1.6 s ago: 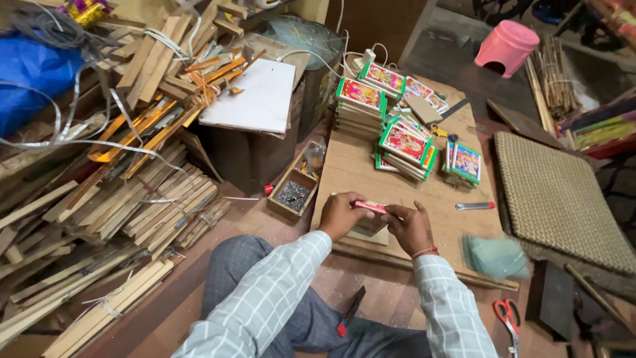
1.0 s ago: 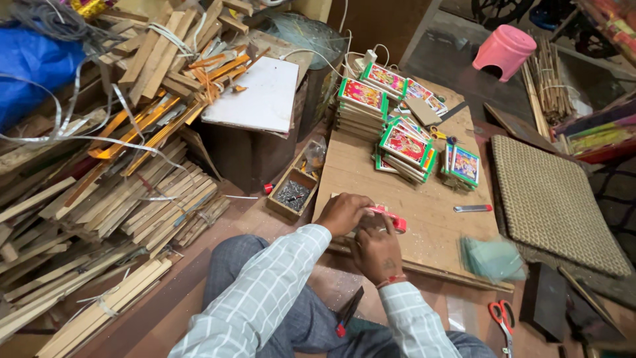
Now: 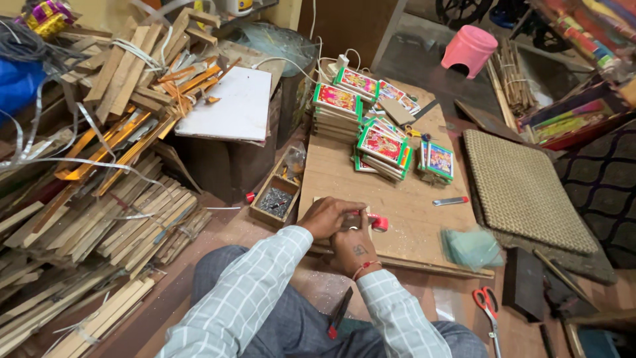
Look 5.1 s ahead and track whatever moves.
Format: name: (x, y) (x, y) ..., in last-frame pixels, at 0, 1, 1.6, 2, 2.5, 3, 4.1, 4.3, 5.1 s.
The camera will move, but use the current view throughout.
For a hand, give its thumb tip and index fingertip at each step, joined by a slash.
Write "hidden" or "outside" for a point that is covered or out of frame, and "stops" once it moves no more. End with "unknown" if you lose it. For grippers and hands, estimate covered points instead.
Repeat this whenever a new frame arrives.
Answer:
small red-edged deity picture frame: (353, 218) (353, 220) (357, 221) (355, 221) (355, 221) (352, 222) (357, 221) (352, 218) (341, 240)
red tape roll: (380, 224) hidden (380, 225) hidden hidden hidden hidden hidden (359, 275)
left hand: (346, 214)/(365, 205) (345, 217)/(351, 201) (347, 218)/(349, 204) (347, 218)/(350, 205) (346, 218)/(350, 205) (346, 217)/(350, 206) (347, 215)/(350, 210) (348, 213)/(343, 209) (352, 302)/(353, 280)
right hand: (325, 259)/(339, 250) (360, 221)/(363, 218) (373, 222)/(375, 213) (367, 214)/(368, 213) (369, 211)/(368, 215) (365, 227)/(363, 216) (370, 223)/(366, 214) (370, 220)/(363, 211) (361, 251)/(356, 252)

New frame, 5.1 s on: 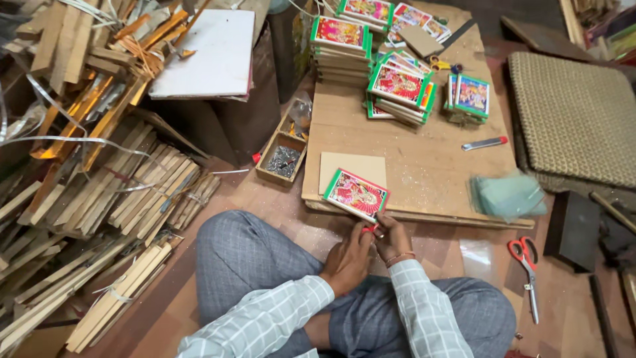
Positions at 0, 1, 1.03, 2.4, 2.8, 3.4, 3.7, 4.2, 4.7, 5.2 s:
small red-edged deity picture frame: (357, 195) (355, 197) (356, 197) (360, 201) (360, 201) (361, 202) (363, 203) (372, 204) (364, 178) (365, 184)
left hand: (368, 258)/(369, 236) (320, 211)/(308, 208) (320, 211)/(308, 208) (329, 210)/(324, 212) (330, 210)/(324, 212) (334, 215)/(329, 216) (337, 218)/(332, 220) (347, 222)/(349, 225) (337, 174)/(325, 155) (343, 170)/(342, 170)
right hand: (378, 206)/(373, 207) (376, 210)/(378, 214) (377, 210)/(379, 214) (385, 226)/(389, 222) (386, 226)/(389, 222) (392, 219)/(394, 211) (365, 215)/(386, 213) (354, 214)/(356, 212) (388, 194)/(387, 190) (388, 194)/(388, 188)

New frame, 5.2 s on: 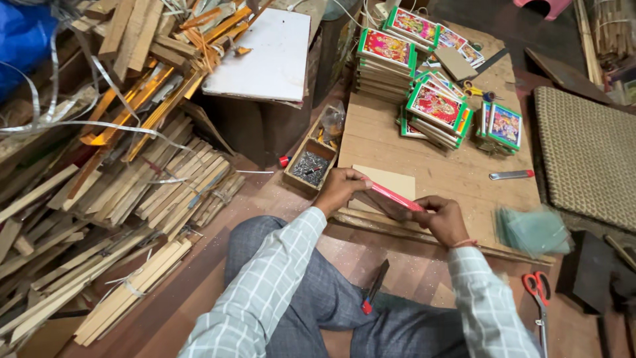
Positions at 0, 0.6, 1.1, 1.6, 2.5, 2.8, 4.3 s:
small red-edged deity picture frame: (390, 201) (389, 204) (390, 194) (390, 194) (385, 192) (376, 190) (382, 192)
red tape roll: hidden (419, 227) (422, 214) (420, 212) hidden hidden (418, 206)
left hand: (370, 185)/(368, 184) (372, 183)/(368, 187) (373, 175)/(370, 180) (374, 174)/(368, 180) (375, 179)/(373, 174) (364, 181)/(365, 178) (410, 199)/(412, 191)
right hand: (412, 214)/(412, 207) (413, 207)/(414, 210) (417, 193)/(418, 196) (417, 191)/(417, 195) (394, 192)/(390, 184) (394, 192)/(388, 183) (417, 213)/(417, 202)

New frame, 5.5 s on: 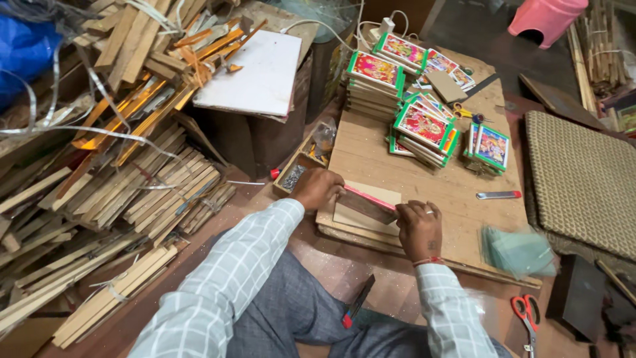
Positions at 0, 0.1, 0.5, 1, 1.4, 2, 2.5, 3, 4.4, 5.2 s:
small red-edged deity picture frame: (368, 205) (368, 202) (376, 219) (366, 223) (364, 224) (367, 223) (369, 226) (369, 226) (370, 227) (377, 225)
red tape roll: hidden hidden (391, 257) (364, 265) hidden hidden hidden hidden hidden hidden
black utility knife with red end: (359, 300) (359, 300) (359, 300) (359, 300) (359, 300) (359, 300) (359, 300) (359, 300) (359, 300) (407, 291)
left hand: (342, 189)/(341, 186) (344, 187)/(342, 185) (359, 224)/(356, 218) (360, 293)/(364, 269) (358, 276)/(353, 268) (337, 246)/(333, 236) (348, 246)/(343, 245) (347, 244)/(341, 246) (350, 250)/(351, 253) (360, 250)/(359, 252)
right hand: (399, 216)/(397, 208) (397, 213)/(396, 206) (402, 234)/(398, 231) (380, 246)/(378, 248) (376, 245)/(376, 246) (386, 247)/(384, 246) (382, 260)/(386, 256) (382, 259)/(385, 256) (377, 251)/(393, 246) (403, 287)/(407, 285)

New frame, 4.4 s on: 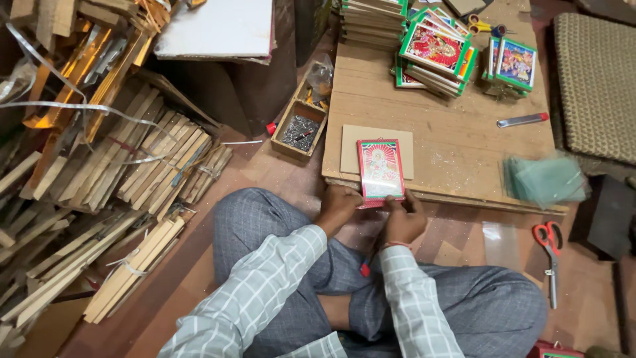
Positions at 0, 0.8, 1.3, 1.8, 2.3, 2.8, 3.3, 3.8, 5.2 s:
small red-edged deity picture frame: (381, 172) (388, 170) (388, 170) (388, 170) (388, 170) (387, 168) (389, 172) (423, 176) (394, 166)
black utility knife with red end: (373, 253) (422, 233) (379, 232) (378, 235) (372, 259) (374, 269) stops
left hand: (362, 199)/(363, 201) (371, 197)/(371, 199) (370, 196)/(371, 197) (371, 195)/(372, 198) (364, 190)/(363, 184) (354, 149)/(353, 125) (357, 142)/(355, 115) (392, 160)/(385, 149) (387, 150)/(386, 154)
right hand: (390, 196)/(406, 189) (419, 229)/(423, 225) (381, 246)/(383, 218) (381, 249)/(382, 221) (374, 261)/(378, 245) (370, 198)/(381, 187) (381, 198)/(375, 199) (434, 208)/(438, 205) (422, 163)/(418, 159)

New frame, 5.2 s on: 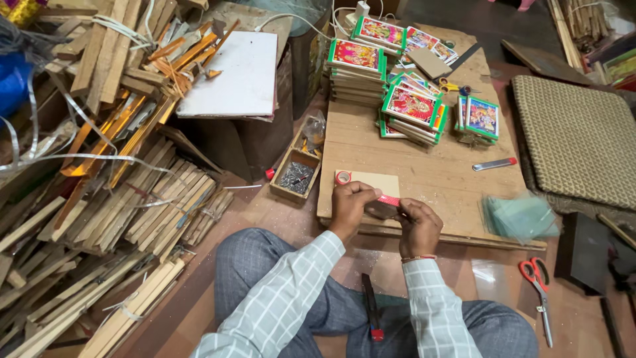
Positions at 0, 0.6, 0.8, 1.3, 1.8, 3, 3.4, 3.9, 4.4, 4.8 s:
small red-edged deity picture frame: (384, 207) (385, 203) (380, 205) (381, 203) (381, 202) (386, 258) (383, 299) (431, 324) (451, 349) outside
left hand: (376, 192)/(376, 196) (379, 189)/(377, 194) (377, 191)/(375, 196) (374, 198)/(379, 190) (372, 202)/(371, 195) (397, 211)/(397, 225) (399, 248)/(398, 261) (435, 304)/(430, 308) (426, 325)/(431, 319) (468, 350)/(478, 323)
right hand: (409, 204)/(405, 200) (387, 217)/(385, 200) (390, 210)/(386, 195) (391, 201)/(390, 195) (388, 202)/(406, 187) (445, 240)/(425, 219) (442, 278)/(430, 270) (502, 339)/(488, 326) outside outside

